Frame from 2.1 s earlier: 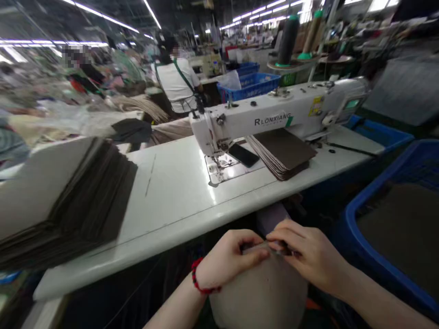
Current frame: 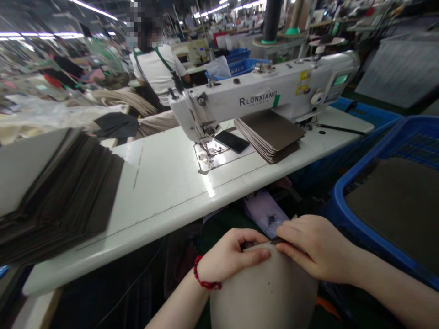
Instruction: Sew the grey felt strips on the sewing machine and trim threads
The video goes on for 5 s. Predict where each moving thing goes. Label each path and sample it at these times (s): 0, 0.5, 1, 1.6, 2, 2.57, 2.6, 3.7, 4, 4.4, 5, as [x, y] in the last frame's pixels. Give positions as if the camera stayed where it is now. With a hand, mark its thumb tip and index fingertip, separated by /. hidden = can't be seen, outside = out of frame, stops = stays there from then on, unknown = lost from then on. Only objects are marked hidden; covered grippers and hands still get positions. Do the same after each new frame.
light grey felt panel: [265, 289] [265, 287] [268, 287] [266, 288] [265, 289] [265, 291] [265, 291] [251, 285] [252, 282] [256, 280] [258, 281]
thread snips: [281, 241] [299, 226] [294, 223] [301, 272] [299, 278] [289, 253] [289, 252] [282, 248] [282, 240] [296, 225] [280, 236]
left hand: [271, 254]/[273, 256] [271, 254]/[274, 255] [275, 253]/[273, 257] [273, 254]/[275, 257] [272, 255]/[277, 257] [272, 258]/[280, 258] [271, 258]/[281, 258] [270, 247]/[276, 251] [272, 244]/[278, 246] [273, 245]/[276, 250] [272, 246]/[274, 251]
right hand: [282, 248]/[286, 249] [284, 226]/[289, 235] [279, 224]/[282, 231] [294, 261]/[281, 255] [299, 263]/[281, 257] [287, 252]/[283, 248] [287, 252]/[283, 248] [283, 242]/[278, 240] [284, 238]/[279, 236] [285, 239]/[286, 239] [284, 242]/[289, 241]

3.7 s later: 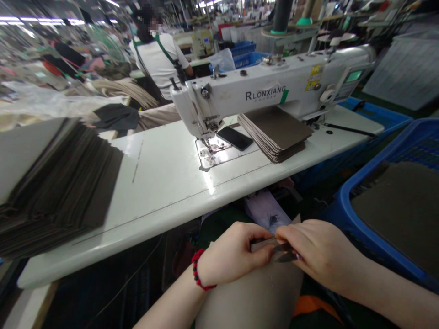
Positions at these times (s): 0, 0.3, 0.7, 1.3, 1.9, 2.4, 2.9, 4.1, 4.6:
light grey felt panel: [252, 291] [255, 288] [259, 286] [262, 287] [264, 289] [269, 289] [269, 288] [261, 288] [263, 282]
thread snips: [286, 253] [286, 245] [302, 230] [284, 240] [282, 243] [285, 243] [302, 225] [279, 267] [297, 226]
right hand: [288, 246]/[281, 244] [288, 243]/[283, 240] [290, 244]/[291, 244] [288, 247]/[293, 246] [287, 249]/[295, 252] [288, 250]/[296, 253] [289, 229]/[293, 233] [282, 252]/[279, 254] [286, 233]/[285, 233]

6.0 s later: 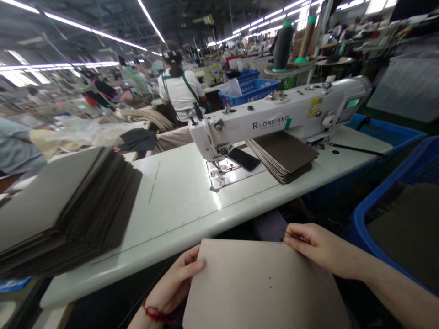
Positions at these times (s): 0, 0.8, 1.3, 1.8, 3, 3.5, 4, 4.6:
light grey felt panel: [262, 288] [28, 181] [22, 209] stops
thread snips: [299, 239] [277, 211] [267, 198] [256, 192] hidden hidden hidden [249, 248]
left hand: [211, 265]/[215, 261] outside/[1, 211] [98, 225]/[108, 212] [205, 138]/[207, 134] [205, 169]/[213, 168] [213, 152]/[217, 160] [211, 165]/[212, 172] [217, 163]/[220, 168]

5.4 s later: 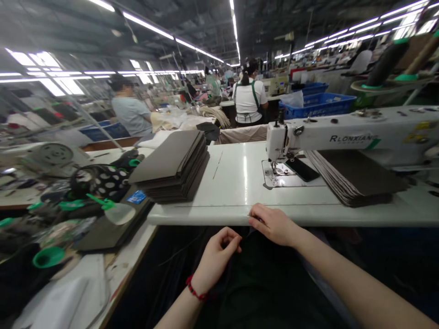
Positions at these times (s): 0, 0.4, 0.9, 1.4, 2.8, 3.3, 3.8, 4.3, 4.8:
thread snips: [255, 218] [250, 222] [260, 216] [303, 206] [308, 205] [308, 205] [308, 205] [312, 211] [332, 217]
left hand: [241, 236]/[240, 242] [240, 232]/[239, 238] [224, 243]/[220, 246] [200, 226]/[198, 225] [293, 287]/[296, 274] [283, 264]/[282, 261] [227, 258]/[224, 254] [296, 204]/[306, 196] [294, 201]/[295, 203]
right hand: [251, 221]/[253, 222] [247, 224]/[253, 222] [254, 219]/[260, 222] [291, 208]/[293, 201] [298, 207]/[299, 208] [298, 207]/[298, 207] [298, 205]/[299, 208] [301, 212]/[301, 216] [321, 215]/[327, 222]

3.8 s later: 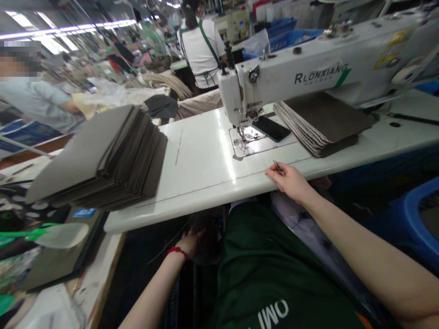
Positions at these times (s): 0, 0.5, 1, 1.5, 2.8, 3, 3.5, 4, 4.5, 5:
thread snips: [279, 168] [282, 174] [302, 174] [271, 167] [252, 128] stops
left hand: [211, 238]/[208, 235] [265, 171]/[275, 159] [262, 168]/[264, 170] [261, 165]/[263, 167] [237, 134]/[235, 136] stops
right hand: [269, 171]/[270, 173] [271, 177]/[272, 181] [291, 176]/[298, 181] [272, 169]/[279, 173] [243, 131]/[243, 133] [246, 133]/[245, 135] [249, 131]/[251, 135] [251, 133]/[249, 133] [247, 131]/[246, 131] [246, 131]/[246, 132]

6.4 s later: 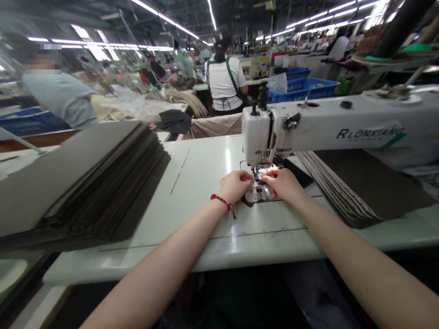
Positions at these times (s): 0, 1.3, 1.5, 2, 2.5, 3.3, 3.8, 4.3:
thread snips: [272, 175] [274, 172] [274, 172] [269, 174] [282, 172] [430, 219] [436, 225] hidden
dark grey felt piece: [377, 183] [377, 183] [377, 183] [377, 183] [377, 183] [377, 183] [373, 176] [265, 248]
left hand: [254, 182]/[253, 183] [253, 176]/[253, 178] [253, 177]/[254, 178] [254, 176]/[255, 178] [253, 177]/[253, 177] [269, 200]/[269, 187] outside/[341, 294] [255, 262]/[225, 218]
right hand: [263, 179]/[263, 182] [264, 173]/[266, 178] [263, 173]/[266, 178] [261, 175]/[262, 177] [277, 176]/[277, 177] [387, 208]/[408, 177] outside/[412, 209] [304, 307]/[284, 302]

